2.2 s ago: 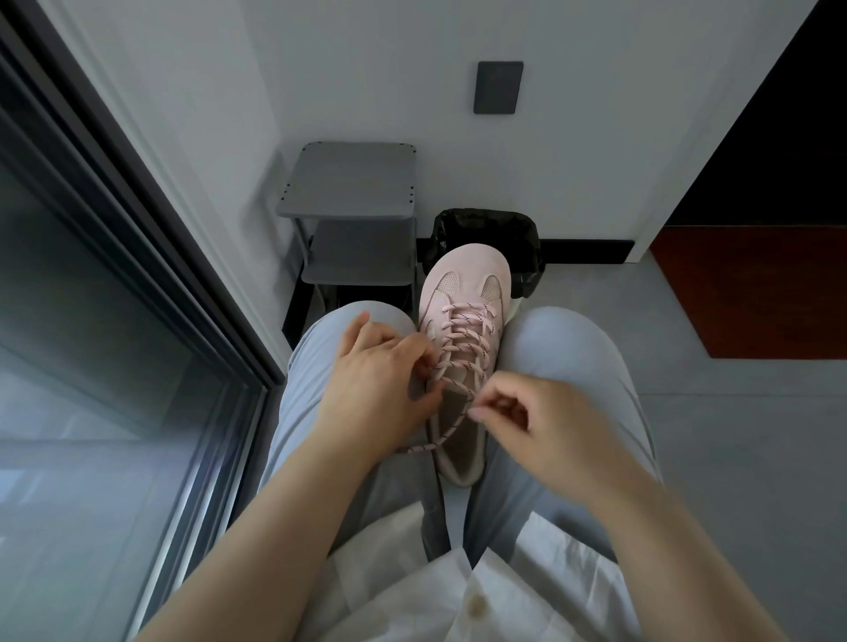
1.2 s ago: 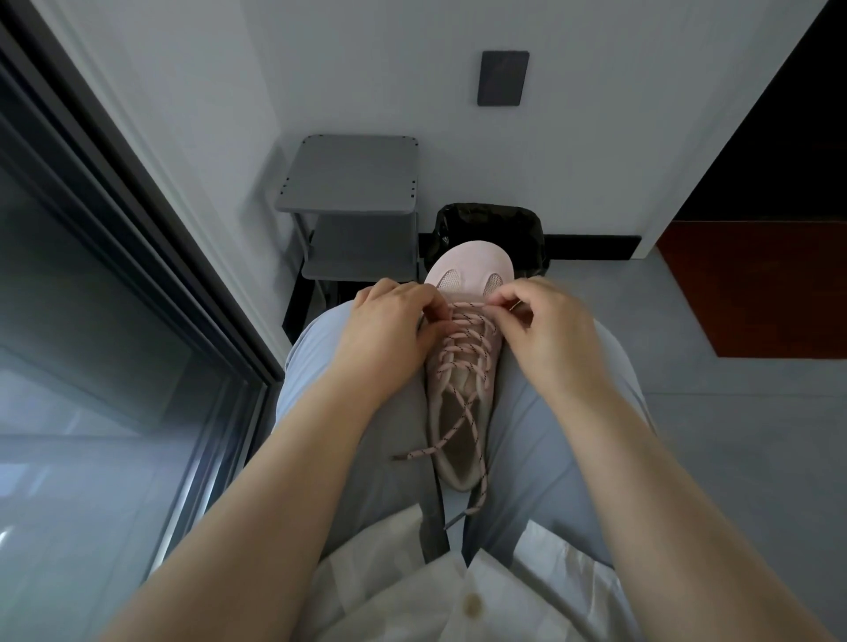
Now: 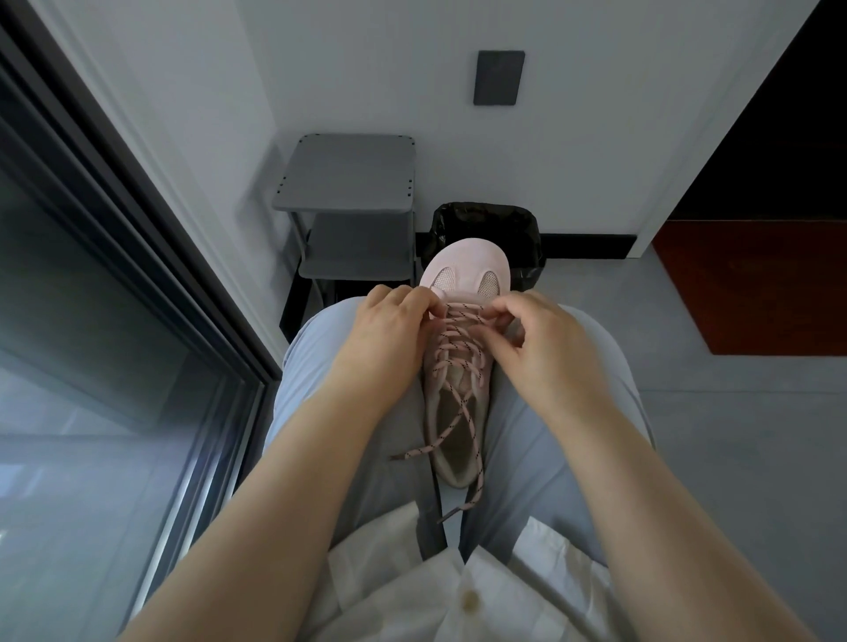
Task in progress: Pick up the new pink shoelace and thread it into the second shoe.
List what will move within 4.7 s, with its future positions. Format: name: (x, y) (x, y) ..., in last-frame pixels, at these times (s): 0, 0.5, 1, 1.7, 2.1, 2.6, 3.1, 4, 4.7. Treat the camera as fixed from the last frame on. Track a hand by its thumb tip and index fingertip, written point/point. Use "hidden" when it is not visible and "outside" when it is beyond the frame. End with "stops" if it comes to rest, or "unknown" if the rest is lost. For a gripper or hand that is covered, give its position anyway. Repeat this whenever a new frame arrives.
left hand: (434, 312)/(432, 310) (432, 312)/(426, 308) (442, 313)/(432, 315) (441, 317)/(436, 314) (441, 333)/(437, 319) (434, 339)/(421, 339) (430, 340)/(432, 325) (437, 359)/(414, 361) (443, 380)/(449, 385)
right hand: (475, 326)/(484, 315) (481, 327)/(488, 323) (472, 326)/(478, 330) (483, 344)/(486, 342) (468, 353)/(478, 343) (486, 354)/(496, 358) (480, 359)/(489, 355) (479, 375)/(496, 381) (493, 407)/(491, 395)

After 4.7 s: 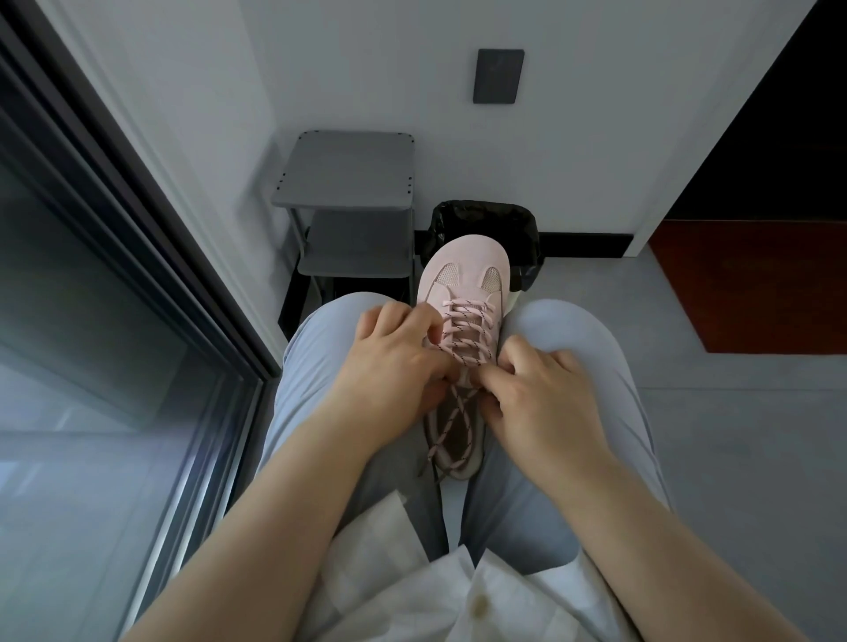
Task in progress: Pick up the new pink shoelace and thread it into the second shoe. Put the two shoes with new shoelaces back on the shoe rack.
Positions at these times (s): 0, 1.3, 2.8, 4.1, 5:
pink laced sneaker: (462, 349) (462, 353) (462, 352) (401, 343) (397, 313)
left hand: (445, 375)/(451, 380) (460, 404)/(434, 380) (453, 377)/(438, 369) (408, 384)/(403, 393) (410, 418)/(405, 419)
right hand: (494, 403)/(492, 390) (476, 408)/(489, 392) (484, 423)/(483, 413) (414, 365)/(419, 355) (454, 398)/(469, 390)

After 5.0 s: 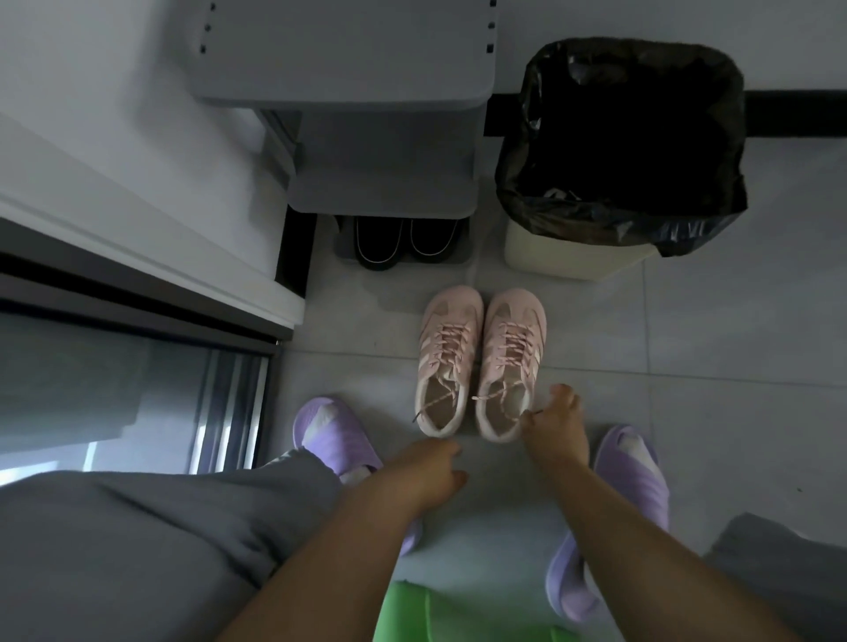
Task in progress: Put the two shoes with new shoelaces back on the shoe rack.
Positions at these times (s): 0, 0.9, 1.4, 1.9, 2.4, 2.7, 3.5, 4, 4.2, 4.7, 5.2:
pink laced sneaker: (511, 363) (539, 374) outside outside outside outside outside outside outside outside outside
left hand: (466, 468)/(458, 451) (533, 402)/(499, 374) outside outside outside outside outside outside outside outside outside
right hand: (529, 412)/(551, 394) (570, 403)/(565, 425) outside outside outside outside outside outside outside outside outside

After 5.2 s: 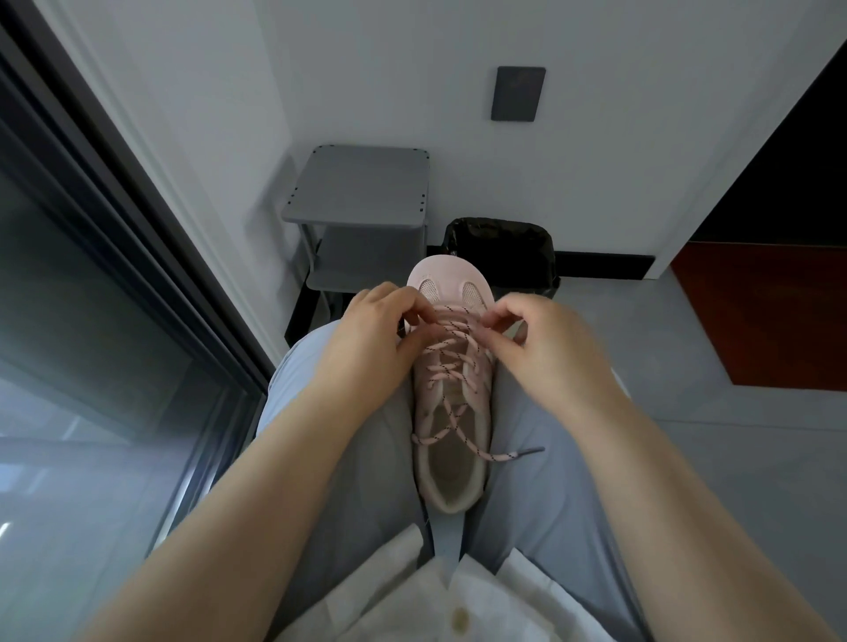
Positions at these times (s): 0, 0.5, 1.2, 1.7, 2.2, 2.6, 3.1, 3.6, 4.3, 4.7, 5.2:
left hand: (437, 323)/(432, 320) (436, 311)/(429, 314) (427, 314)/(427, 308) (413, 322)/(414, 300) (439, 328)/(429, 327) (452, 338)/(434, 325) (419, 334)/(407, 338) (416, 332)/(413, 327) (453, 357)/(433, 356) (419, 342)/(407, 348) (435, 351)/(420, 355)
right hand: (473, 326)/(480, 328) (481, 310)/(482, 316) (475, 312)/(481, 311) (476, 329)/(488, 337) (461, 329)/(464, 328) (466, 344)/(478, 338) (474, 348)/(488, 351) (476, 351)/(487, 352) (470, 367)/(480, 364) (481, 362)/(491, 368) (473, 363)/(486, 359)

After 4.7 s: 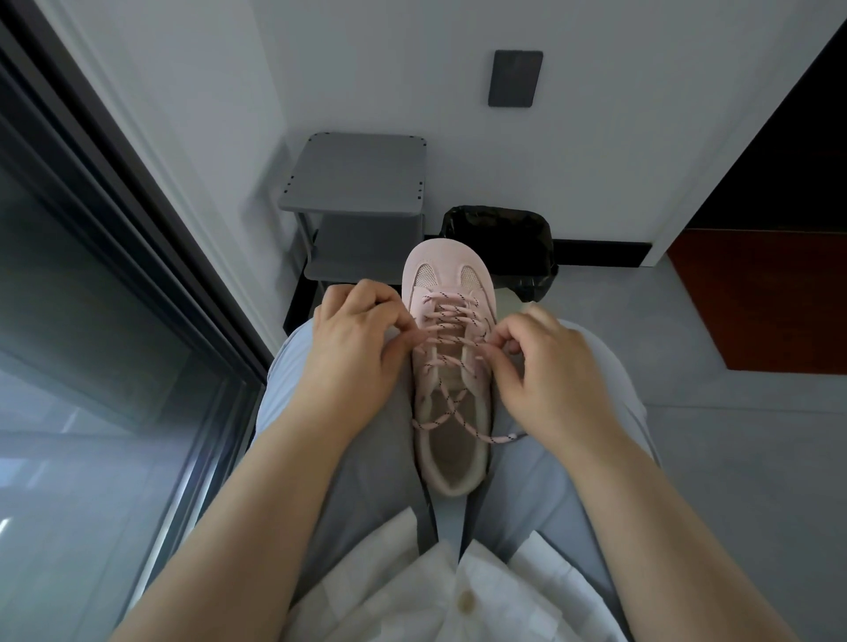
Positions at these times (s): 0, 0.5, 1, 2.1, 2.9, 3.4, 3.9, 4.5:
left hand: (421, 326)/(409, 332) (437, 334)/(422, 339) (464, 362)/(437, 353) (458, 387)/(446, 376) (464, 404)/(457, 383) (455, 374)/(438, 342) (430, 415)/(421, 407) (451, 440)/(455, 442)
right hand: (482, 345)/(493, 350) (475, 346)/(487, 342) (458, 370)/(473, 362) (481, 403)/(471, 377) (473, 429)/(471, 436) (477, 377)/(484, 381) (483, 369)/(483, 378) (460, 422)/(444, 414)

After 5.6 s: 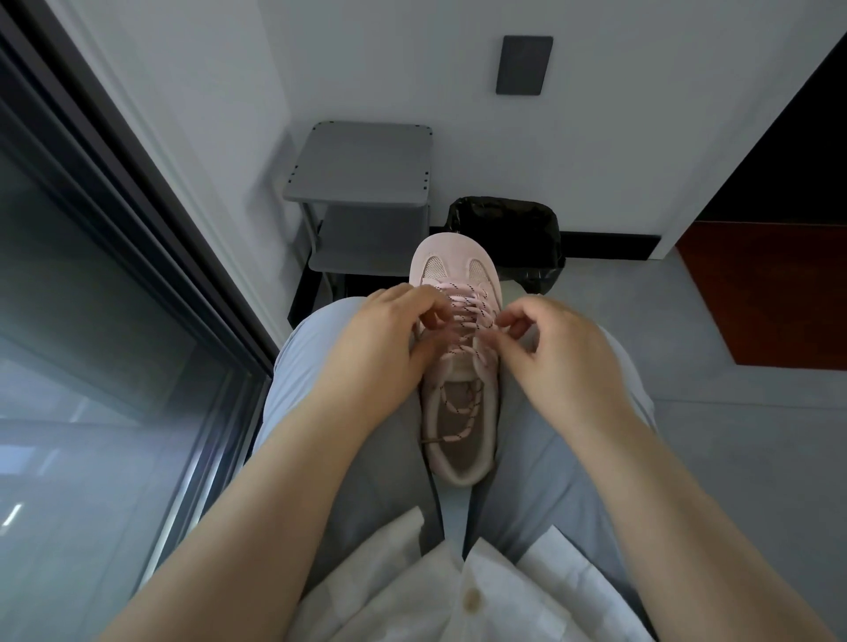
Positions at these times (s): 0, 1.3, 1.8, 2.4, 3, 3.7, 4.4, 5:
left hand: (455, 327)/(448, 321) (455, 346)/(432, 366) (452, 340)/(451, 334) (420, 329)/(425, 329) (456, 378)/(460, 292) (451, 381)/(457, 290) (460, 369)/(446, 302) (438, 299)/(432, 306)
right hand: (482, 330)/(492, 326) (473, 358)/(486, 351) (487, 383)/(489, 358) (478, 403)/(479, 395) (451, 396)/(450, 385) (462, 435)/(477, 416) (469, 458)/(457, 462) (475, 329)/(482, 331)

